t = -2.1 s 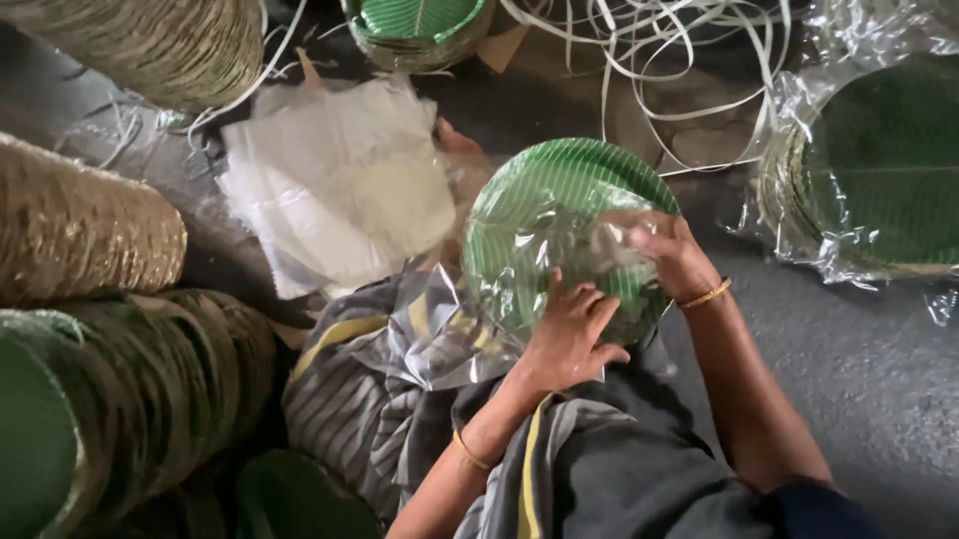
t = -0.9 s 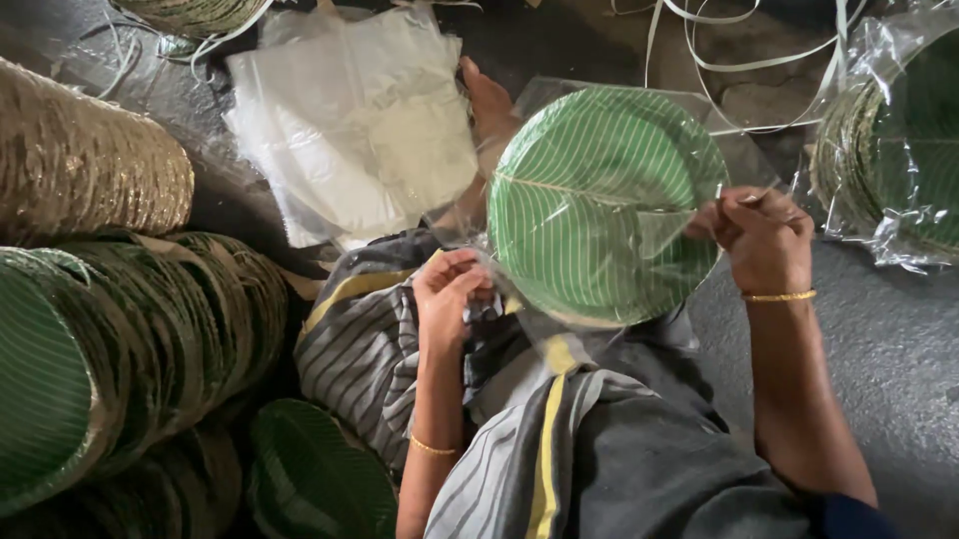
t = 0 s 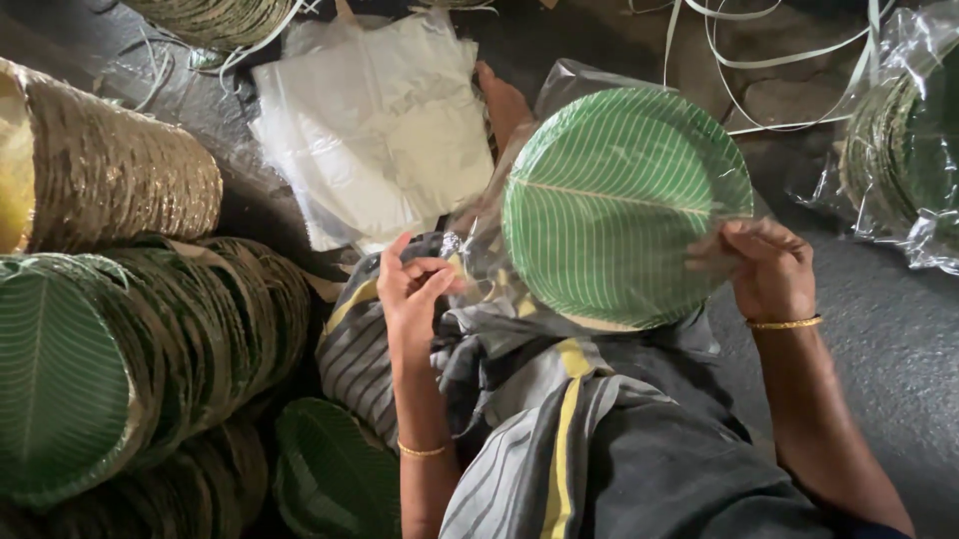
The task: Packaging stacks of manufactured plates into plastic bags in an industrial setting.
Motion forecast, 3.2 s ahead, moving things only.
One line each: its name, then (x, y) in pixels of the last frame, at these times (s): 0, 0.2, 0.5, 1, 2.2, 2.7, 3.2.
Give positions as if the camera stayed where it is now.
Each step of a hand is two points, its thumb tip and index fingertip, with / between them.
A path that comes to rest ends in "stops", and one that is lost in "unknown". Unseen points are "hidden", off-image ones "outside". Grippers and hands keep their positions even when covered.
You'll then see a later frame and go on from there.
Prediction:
stack of green leaf-pattern plates: (626, 207) (625, 209) (629, 200) (632, 195) (607, 193) (620, 198) (600, 221)
clear plastic bag: (602, 217) (601, 221) (562, 211) (585, 213) (502, 229) (517, 205) (545, 195)
left hand: (446, 272)/(411, 235) (438, 274)/(404, 239) (575, 274)/(530, 224) (629, 316)/(640, 297) (450, 250)/(438, 240) (433, 236)/(426, 216) unknown
right hand: (735, 229)/(731, 231) (733, 232)/(727, 232) (675, 256)/(663, 255) (678, 202)/(634, 218) (586, 242)/(605, 204) (580, 242)/(575, 234) (640, 153)/(628, 131)

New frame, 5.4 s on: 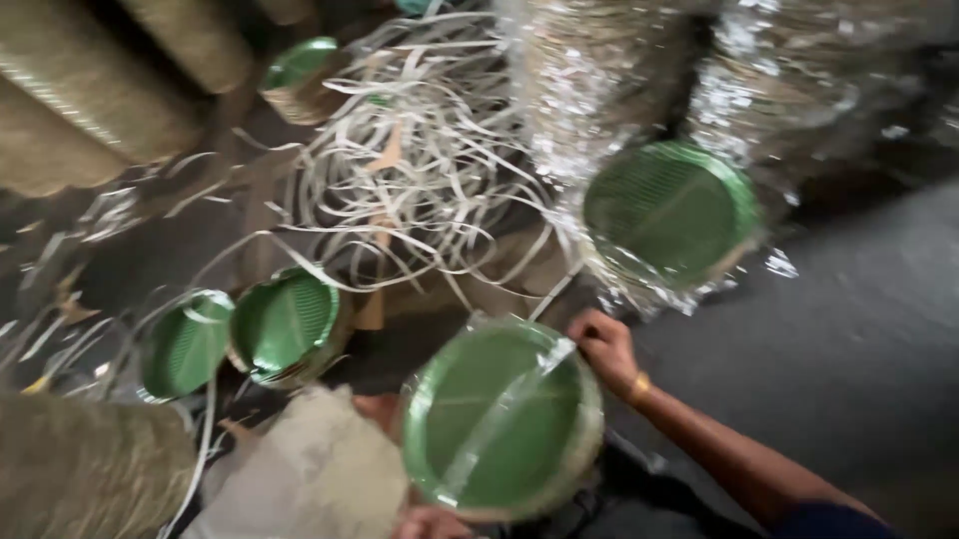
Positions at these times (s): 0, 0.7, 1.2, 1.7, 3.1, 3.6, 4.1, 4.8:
stack of green leaf-pattern plates: (499, 416) (475, 410) (686, 213) stops
clear plastic bag: (499, 412) (475, 410) (677, 218) stops
right hand: (591, 343)/(584, 338) (552, 375)/(547, 369) (696, 300)/(691, 305) (467, 434)/(459, 438) unknown

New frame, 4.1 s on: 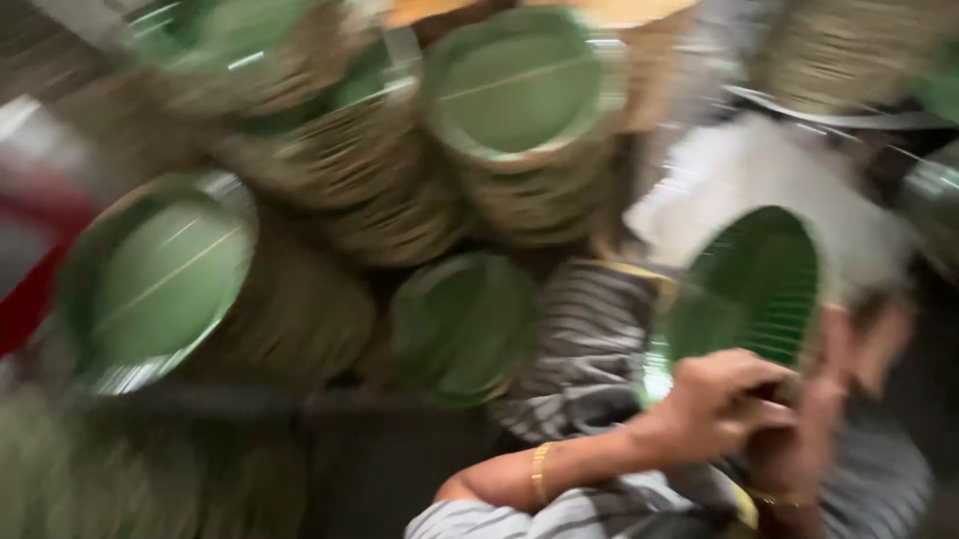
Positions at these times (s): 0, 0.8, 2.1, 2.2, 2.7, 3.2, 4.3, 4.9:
bunch of green leaf-pattern plates: (737, 307) (791, 328) (744, 380) (726, 400) (728, 367) (826, 385) (715, 339) (744, 348)
scalloped green leaf plate: (468, 329) (468, 329) (468, 329) (468, 329) (467, 292) (677, 261) (711, 322) (750, 333)
left hand: (782, 412)/(775, 381) (780, 403)/(798, 396) (644, 396)/(657, 380) (577, 376)/(589, 352) (462, 372)/(466, 355) (674, 344)/(688, 332) (648, 296)/(648, 267) (631, 304)/(626, 293)
right hand: (812, 379)/(829, 311) (866, 380)/(855, 325) unknown

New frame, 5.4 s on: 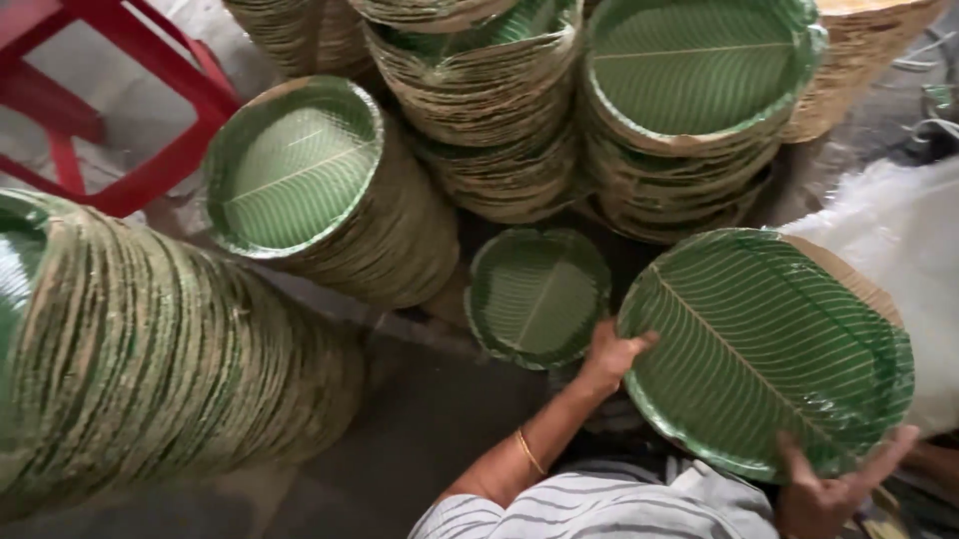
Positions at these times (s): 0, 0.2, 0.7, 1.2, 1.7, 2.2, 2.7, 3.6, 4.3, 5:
bunch of green leaf-pattern plates: (761, 367) (788, 362) (797, 380) (772, 386) (782, 396) (795, 398) (822, 448) outside outside outside
scalloped green leaf plate: (767, 352) (793, 347) (811, 369) (818, 390) (820, 399) (837, 403) hidden hidden hidden hidden
bunch of green leaf-pattern plates: (292, 168) (292, 168) (293, 171) (298, 162) (286, 163) (625, 185) outside (955, 450) outside outside
left hand: (651, 331)/(653, 317) (605, 312)/(598, 296) (363, 216)/(345, 209) (335, 190)/(323, 177) (331, 199)/(329, 188) (706, 279)/(709, 251) outside (834, 475)/(851, 459) (835, 478)/(850, 459) (819, 463)/(843, 450)
right hand: (773, 443)/(889, 421) (808, 432)/(910, 419) (857, 475)/(883, 456) (855, 479)/(891, 454) (835, 490)/(852, 472) (850, 499)/(866, 479) outside (955, 510)/outside (892, 499)/outside (894, 507)/outside

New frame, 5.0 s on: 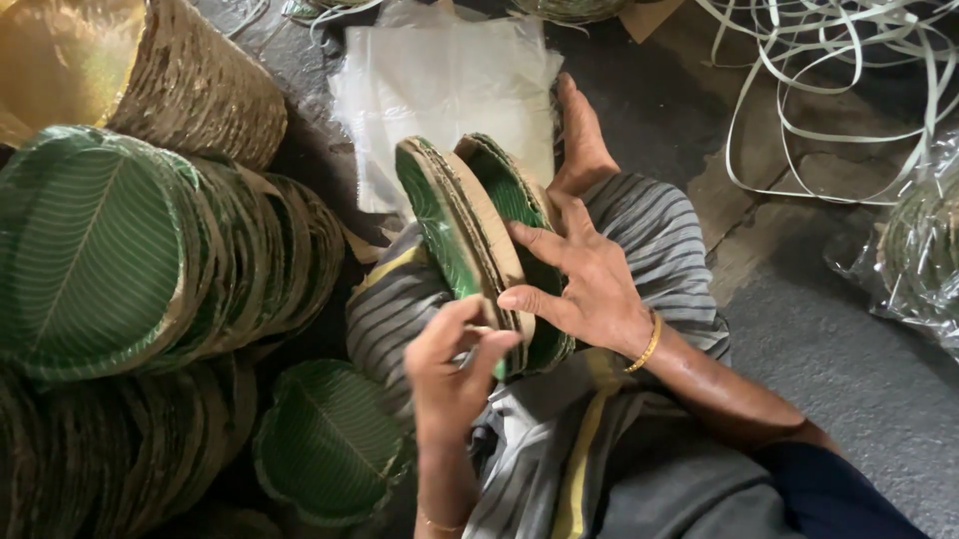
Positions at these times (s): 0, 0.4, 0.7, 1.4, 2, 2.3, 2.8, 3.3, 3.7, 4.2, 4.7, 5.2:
bunch of green leaf-pattern plates: (521, 243) (524, 242) (535, 236) (527, 235) (522, 239) (521, 241) (528, 241) (570, 240) (665, 217) (677, 226) (731, 240) (723, 235)
bunch of green leaf-pattern plates: (462, 255) (465, 257) (474, 252) (472, 249) (468, 253) (468, 255) (473, 260) (458, 235) (674, 184) (679, 224) (732, 239) (724, 234)
left hand: (474, 324)/(467, 301) (507, 329)/(495, 309) (425, 344)/(422, 319) (519, 328)/(504, 295) (524, 333)/(510, 302) (518, 333)/(506, 304) (421, 360)/(413, 329) (493, 309)/(471, 302) (541, 280)/(568, 263) (594, 207)/(576, 176) (642, 204)/(631, 191) (639, 213)/(621, 202)
right hand: (506, 303)/(517, 222) (511, 305)/(517, 223) (522, 290)/(531, 218) (522, 278)/(518, 219) (520, 298)/(515, 229) (524, 302)/(518, 233) (528, 308)/(530, 227) (612, 247)/(608, 169) (793, 188)/(798, 135) (760, 234)/(786, 195) (647, 255)/(706, 186) (665, 263)/(694, 183)

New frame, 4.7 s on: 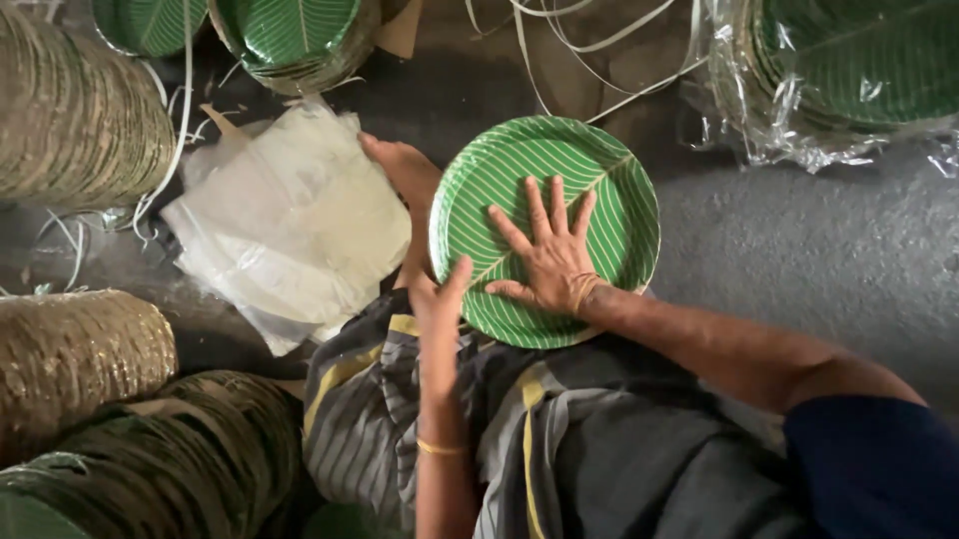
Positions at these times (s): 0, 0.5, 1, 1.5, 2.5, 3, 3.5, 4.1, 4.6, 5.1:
bunch of green leaf-pattern plates: (544, 232) (538, 229) (540, 229) (538, 234) (537, 230) (542, 250) (540, 259) (539, 260) (538, 269) (513, 247)
bunch of green leaf-pattern plates: (544, 231) (538, 227) (540, 228) (537, 233) (536, 228) (541, 249) (539, 258) (538, 259) (537, 268) (513, 245)
clear plastic bag: (288, 222) (288, 222) (288, 222) (288, 222) (288, 222) (288, 222) (288, 222) (279, 264) (275, 286) (421, 302)
left hand: (457, 246)/(444, 237) (465, 249)/(449, 246) (465, 215)/(459, 216) (449, 224)/(445, 225) (461, 239)/(457, 246) (450, 233)/(449, 237) (383, 245)/(396, 253) (377, 263)/(373, 260) (264, 313)/(257, 309) (508, 306)/(500, 282)
right hand: (487, 287)/(494, 203) (504, 286)/(481, 208) (504, 317)/(470, 257) (499, 325)/(463, 270) (517, 315)/(473, 251) (508, 355)/(454, 301) (489, 341)/(459, 259) (488, 342)/(461, 256) (482, 345)/(456, 261) (518, 232)/(507, 238)

